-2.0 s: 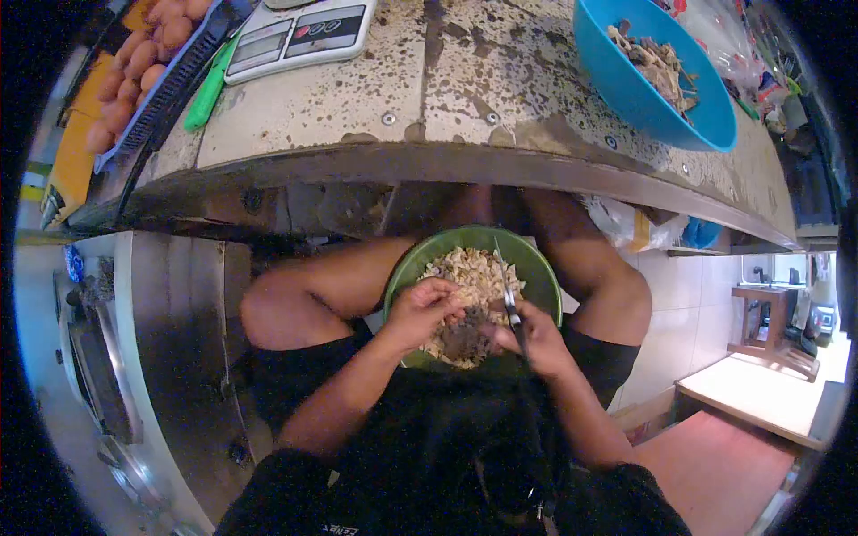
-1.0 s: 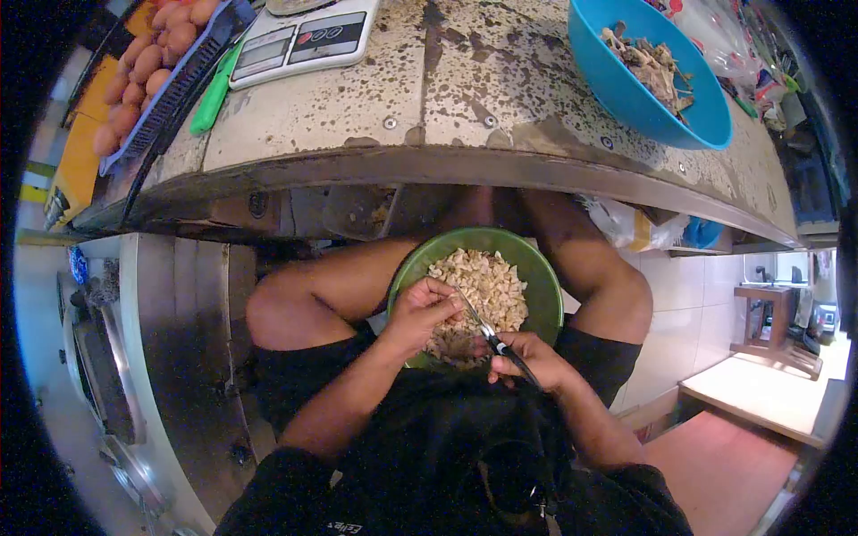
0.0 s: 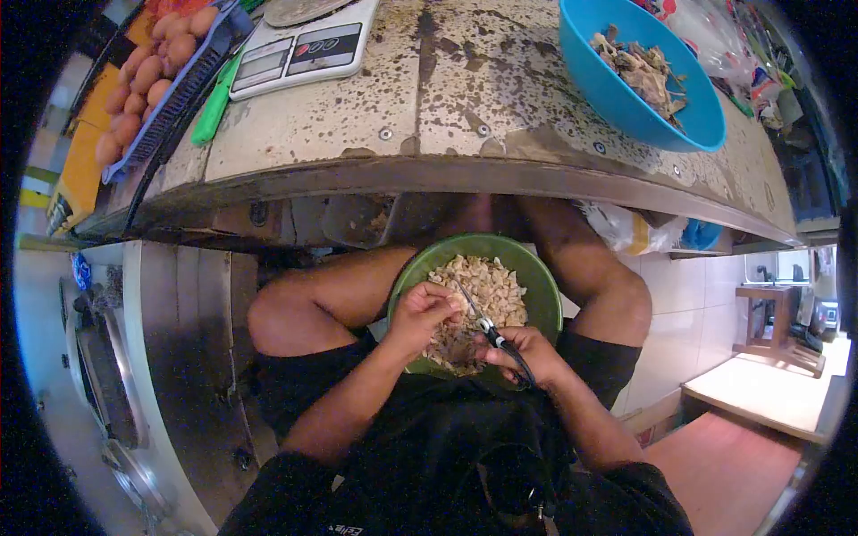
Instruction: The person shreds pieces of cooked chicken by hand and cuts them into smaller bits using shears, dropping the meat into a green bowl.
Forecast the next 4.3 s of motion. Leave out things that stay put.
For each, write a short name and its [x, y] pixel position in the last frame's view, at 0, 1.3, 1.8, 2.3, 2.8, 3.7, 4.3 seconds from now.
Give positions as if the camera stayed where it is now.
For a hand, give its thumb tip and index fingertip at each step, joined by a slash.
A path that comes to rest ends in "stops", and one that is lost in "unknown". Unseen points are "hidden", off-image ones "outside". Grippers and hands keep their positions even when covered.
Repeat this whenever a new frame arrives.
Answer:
black-handled kitchen shears: [491, 331] [494, 334] [492, 339] [516, 312] [516, 309] [501, 307] [505, 304]
left hand: [454, 302]/[452, 294] [448, 294]/[447, 290] [452, 304]/[452, 304] [449, 306]/[454, 296] [463, 346]/[462, 342] [478, 327]/[469, 317] [476, 331]/[475, 322]
right hand: [487, 355]/[482, 339] [492, 368]/[481, 338] [489, 365]/[487, 347] [509, 328]/[507, 313] [504, 324]/[505, 308] [489, 336]/[496, 300] [494, 328]/[495, 298]

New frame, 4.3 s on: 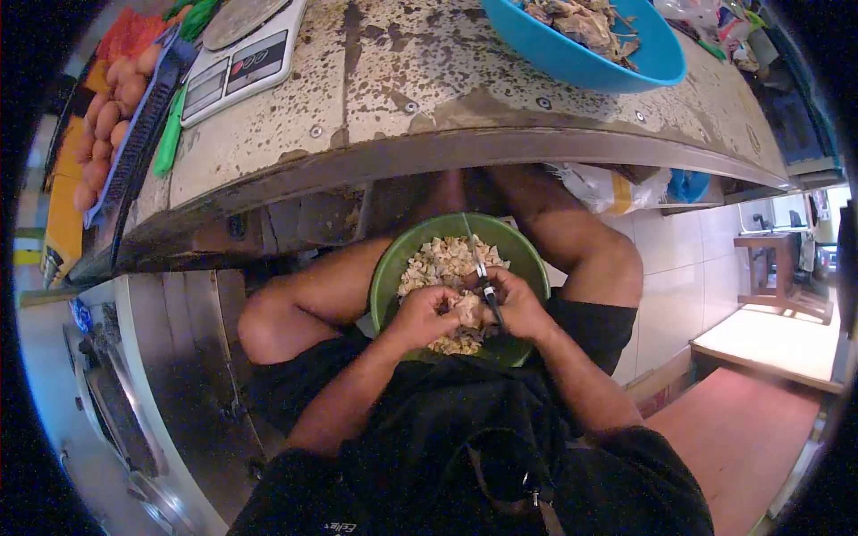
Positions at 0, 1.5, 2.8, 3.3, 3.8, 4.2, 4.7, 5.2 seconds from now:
black-handled kitchen shears: [485, 281] [479, 304] [486, 299] [505, 272] [498, 279] [487, 298] [479, 284] [487, 277]
piece of cooked chicken: [468, 310] [437, 270] hidden hidden hidden hidden hidden hidden
piece of cooked chicken: hidden hidden hidden hidden hidden hidden [470, 304] [454, 281]
left hand: [458, 312]/[458, 303] [432, 269]/[428, 261] [426, 268]/[427, 264] [456, 324]/[455, 314] [454, 332]/[450, 331] [456, 325]/[447, 308] [466, 305]/[466, 300] [451, 275]/[458, 264]
right hand: [476, 307]/[474, 277] [474, 332]/[467, 308] [476, 321]/[478, 303] [498, 294]/[494, 274] [489, 298]/[488, 279] [484, 324]/[482, 286] [477, 311]/[482, 273] [491, 303]/[488, 268]

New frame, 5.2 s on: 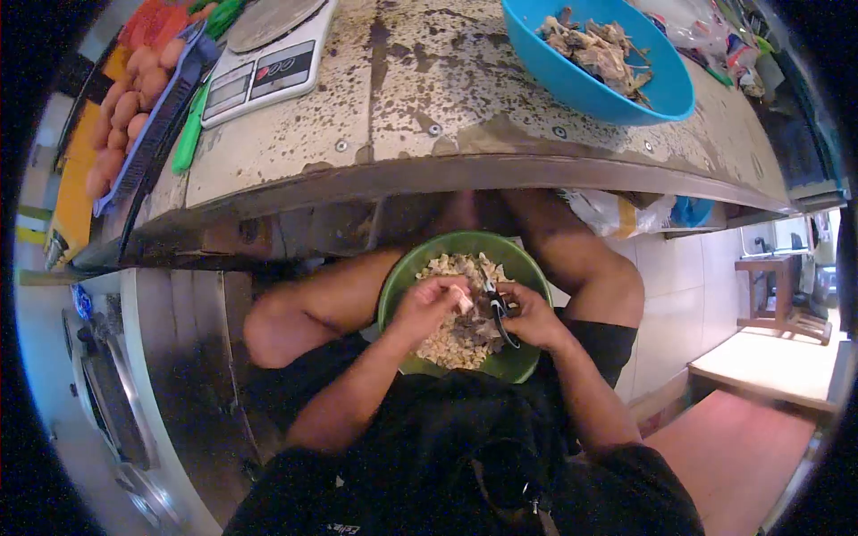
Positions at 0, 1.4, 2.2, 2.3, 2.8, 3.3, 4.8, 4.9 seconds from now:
black-handled kitchen shears: [493, 295] [489, 326] [487, 325] [485, 325] [482, 325] [476, 328] stops
piece of cooked chicken: [461, 297] [453, 295] [452, 293] [452, 292] [447, 283] [451, 291] stops
left hand: [458, 291]/[466, 280] [448, 287]/[442, 281] [453, 293]/[446, 281] [453, 294]/[446, 282] [448, 284]/[439, 275] [457, 291]/[447, 284] stops
right hand: [496, 320]/[494, 286] [487, 352]/[485, 328] [485, 349]/[477, 326] [484, 346]/[474, 330] [474, 348]/[474, 334] [466, 347]/[462, 329] [476, 359]/[470, 333] [475, 359]/[470, 333]

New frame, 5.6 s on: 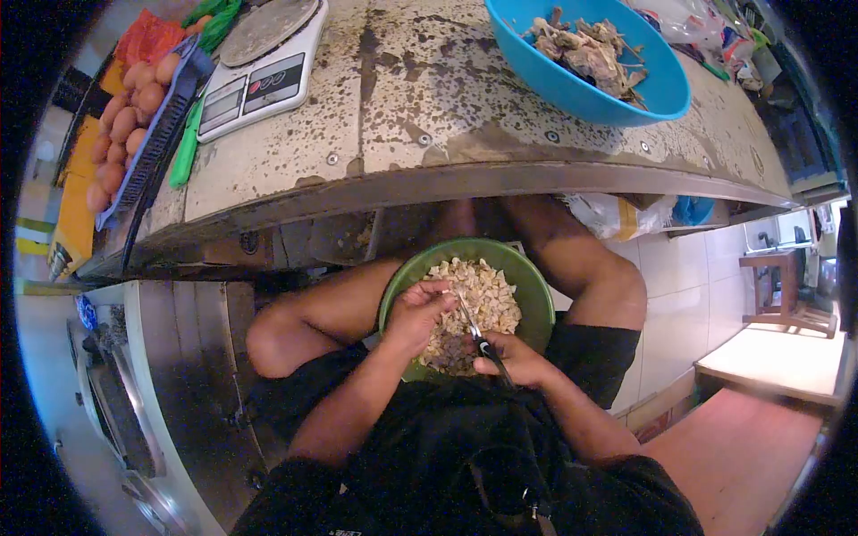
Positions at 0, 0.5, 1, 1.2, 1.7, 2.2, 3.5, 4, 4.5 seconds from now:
black-handled kitchen shears: [479, 339] [483, 337] [526, 294] [522, 297] [503, 302] [489, 300] [484, 326] stops
piece of cooked chicken: hidden hidden hidden hidden [469, 318] [473, 323] [456, 301] [446, 295] [449, 295]
left hand: [450, 294]/[448, 282] [444, 292]/[439, 281] [482, 339]/[485, 328] [491, 330]/[486, 323] [467, 322]/[461, 311] [472, 324]/[470, 320] [453, 293]/[451, 293] [448, 288]/[449, 290] [444, 289]/[442, 284]
right hand: [472, 363]/[465, 338] [475, 361]/[475, 340] [520, 321]/[519, 298] [514, 320]/[513, 297] [495, 330]/[499, 296] [478, 325]/[487, 285] [478, 347]/[476, 328] [473, 353]/[476, 332] [482, 352]/[476, 331]

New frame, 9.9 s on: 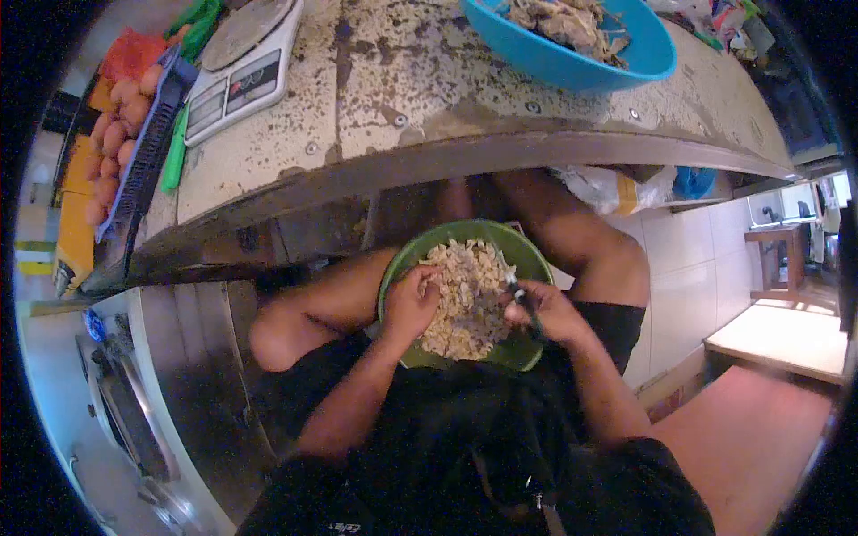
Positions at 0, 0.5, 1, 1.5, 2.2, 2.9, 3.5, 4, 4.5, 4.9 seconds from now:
black-handled kitchen shears: [515, 287] [527, 276] [525, 275] [498, 306] [480, 312] [483, 315] [485, 311] [481, 318] stops
piece of cooked chicken: hidden hidden hidden [446, 270] [449, 280] [444, 274] [441, 275] [453, 289] [441, 274] [451, 284]
left hand: [434, 281]/[432, 266] [453, 350]/[458, 335] [452, 342]/[454, 338] [437, 268]/[437, 259] [446, 277]/[439, 272] [440, 272]/[436, 265] [437, 269]/[439, 264] [449, 280]/[449, 280] [440, 273]/[442, 261] [450, 281]/[442, 276]
right hand: [506, 309]/[504, 289] [521, 301]/[519, 276] [518, 299]/[516, 277] [496, 332]/[490, 306] [478, 330]/[469, 318] [480, 338]/[471, 317] [479, 331]/[479, 319] [476, 340]/[473, 323] [479, 335]/[477, 319] [479, 343]/[477, 326]

